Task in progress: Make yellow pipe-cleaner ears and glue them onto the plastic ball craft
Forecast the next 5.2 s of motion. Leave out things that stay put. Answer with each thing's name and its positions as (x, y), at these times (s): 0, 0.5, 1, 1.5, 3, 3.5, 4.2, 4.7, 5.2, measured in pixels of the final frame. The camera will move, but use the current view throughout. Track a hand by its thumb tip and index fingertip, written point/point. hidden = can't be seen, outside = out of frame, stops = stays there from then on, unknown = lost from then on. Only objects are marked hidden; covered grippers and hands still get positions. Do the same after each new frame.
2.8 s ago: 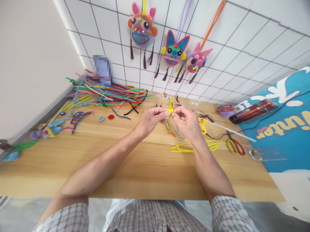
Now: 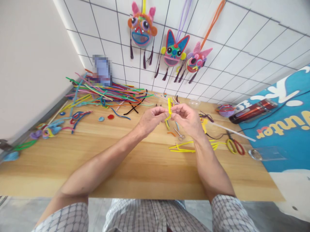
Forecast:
yellow pipe-cleaner ear: (170, 110) (170, 110) (168, 112) (167, 116) (168, 117) (171, 110) (173, 111) stops
left hand: (173, 115)/(169, 116) (173, 116)/(168, 118) (170, 112)/(166, 113) (173, 111)/(167, 114) (173, 111)/(168, 116) (169, 109)/(164, 111) (170, 115)/(173, 110) (171, 117)/(174, 108) (170, 116)/(173, 114)
right hand: (170, 115)/(171, 111) (171, 114)/(167, 114) (167, 116)/(168, 113) (173, 116)/(170, 115) (174, 115)/(172, 115) (169, 112)/(173, 109) (171, 115)/(173, 115) (171, 114)/(173, 118) (168, 113)/(171, 114)

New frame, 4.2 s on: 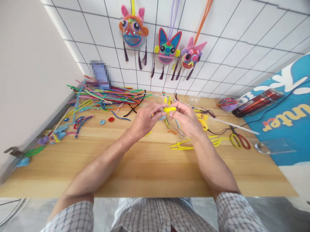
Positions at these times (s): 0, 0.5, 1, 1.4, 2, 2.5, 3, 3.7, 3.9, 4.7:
yellow pipe-cleaner ear: (170, 110) (169, 110) (170, 111) (168, 111) (168, 109) (164, 110) (166, 111) (164, 106) (163, 105) (165, 111)
left hand: (167, 113)/(169, 109) (167, 115)/(170, 106) (166, 114)/(169, 112) (164, 113)/(163, 115) (165, 108)/(164, 112) (163, 107)/(162, 113) (163, 114)/(166, 114) (166, 108)/(165, 112) (163, 107)/(163, 110) (166, 114)/(167, 114)
right hand: (167, 113)/(170, 113) (167, 113)/(170, 116) (164, 111)/(167, 113) (167, 112)/(166, 113) (167, 110)/(167, 110) (166, 110)/(168, 112) (169, 111)/(169, 112) (165, 107)/(169, 110) (161, 109)/(167, 111) (164, 109)/(165, 112)

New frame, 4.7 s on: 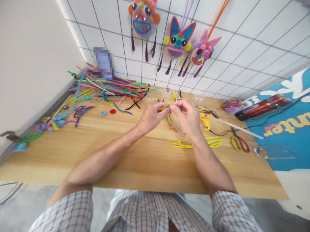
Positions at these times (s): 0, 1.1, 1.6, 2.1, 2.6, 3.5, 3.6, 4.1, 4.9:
yellow pipe-cleaner ear: (171, 107) (171, 102) (168, 109) (170, 109) (173, 113) (172, 104) stops
left hand: (171, 110)/(172, 111) (172, 103)/(170, 103) (171, 104)/(169, 107) (172, 103)/(169, 107) (177, 108)/(170, 111) (174, 103)/(169, 106) (174, 104)/(169, 107) (175, 107)/(169, 108) (174, 107)/(170, 106)
right hand: (170, 105)/(171, 108) (173, 105)/(171, 105) (175, 107)/(170, 107) (176, 105)/(173, 106) (174, 107)/(172, 104) (173, 108)/(172, 102) (173, 108)/(171, 104) stops

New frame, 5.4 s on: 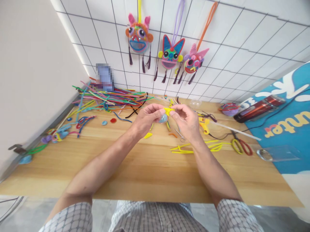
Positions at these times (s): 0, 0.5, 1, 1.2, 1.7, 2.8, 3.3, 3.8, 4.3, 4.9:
yellow pipe-cleaner ear: (168, 111) (166, 113) (164, 114) (165, 114) (163, 115) (167, 131) (159, 139) (158, 142) (158, 141) (161, 141)
left hand: (167, 110)/(163, 111) (168, 111)/(162, 113) (168, 112)/(162, 112) (167, 111)/(163, 112) (168, 110)/(162, 114) (169, 131)/(166, 127) (161, 138)/(158, 136) (162, 142)/(156, 141) (161, 141)/(156, 141) (163, 145)/(158, 149)
right hand: (168, 112)/(169, 110) (165, 113)/(166, 112) (164, 114)/(165, 114) (163, 114)/(165, 114) (162, 116)/(166, 114) (166, 133)/(168, 131) (159, 141)/(159, 141) (159, 142)/(159, 145) (158, 142)/(158, 143) (160, 140)/(160, 142)

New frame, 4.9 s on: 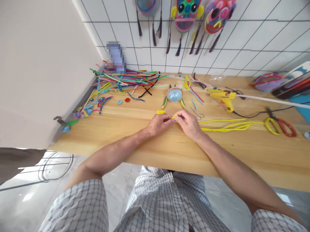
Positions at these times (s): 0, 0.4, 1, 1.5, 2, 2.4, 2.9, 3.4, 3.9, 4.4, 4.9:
yellow pipe-cleaner ear: (175, 117) (174, 115) (175, 116) (175, 116) (175, 116) (172, 120) (171, 119) (171, 117) (161, 113) (168, 110) (178, 115)
yellow pipe-cleaner ear: (161, 112) (161, 112) (161, 112) (161, 112) (161, 112) (161, 112) (161, 112) (157, 109) (154, 106) (156, 108) (159, 110)
left hand: (177, 120)/(171, 125) (176, 119)/(173, 123) (175, 119)/(172, 123) (175, 118)/(172, 122) (173, 117)/(173, 119) (172, 117)/(173, 119) (171, 116)/(169, 118) (169, 113)/(167, 114) (153, 105)/(153, 104) (155, 110)/(156, 108) (159, 112)/(160, 109)
right hand: (174, 115)/(174, 118) (173, 115)/(174, 118) (174, 116)/(174, 118) (173, 116)/(174, 117) (175, 119)/(176, 114) (174, 121)/(174, 122) (172, 120)/(174, 122) (173, 117)/(173, 118) (164, 115)/(162, 114) (168, 112)/(168, 111) (178, 116)/(176, 115)

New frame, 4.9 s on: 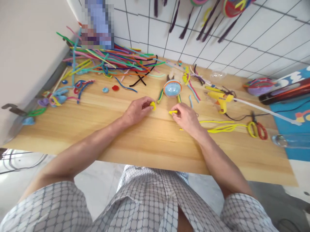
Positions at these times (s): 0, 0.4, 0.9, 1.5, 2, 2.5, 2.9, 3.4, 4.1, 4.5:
yellow pipe-cleaner ear: (173, 112) (175, 108) (184, 79) (182, 81) stops
yellow pipe-cleaner ear: (153, 105) (155, 109) (173, 76) (171, 79) stops
left hand: (153, 108)/(154, 104) (155, 109)/(154, 110) (170, 79)/(170, 79) (168, 81)/(168, 81) (168, 81)/(168, 80) (172, 80)/(169, 81) (169, 80)/(169, 81) stops
right hand: (173, 114)/(171, 112) (175, 109)/(172, 108) (182, 79)/(183, 82) (181, 79)/(181, 81) stops

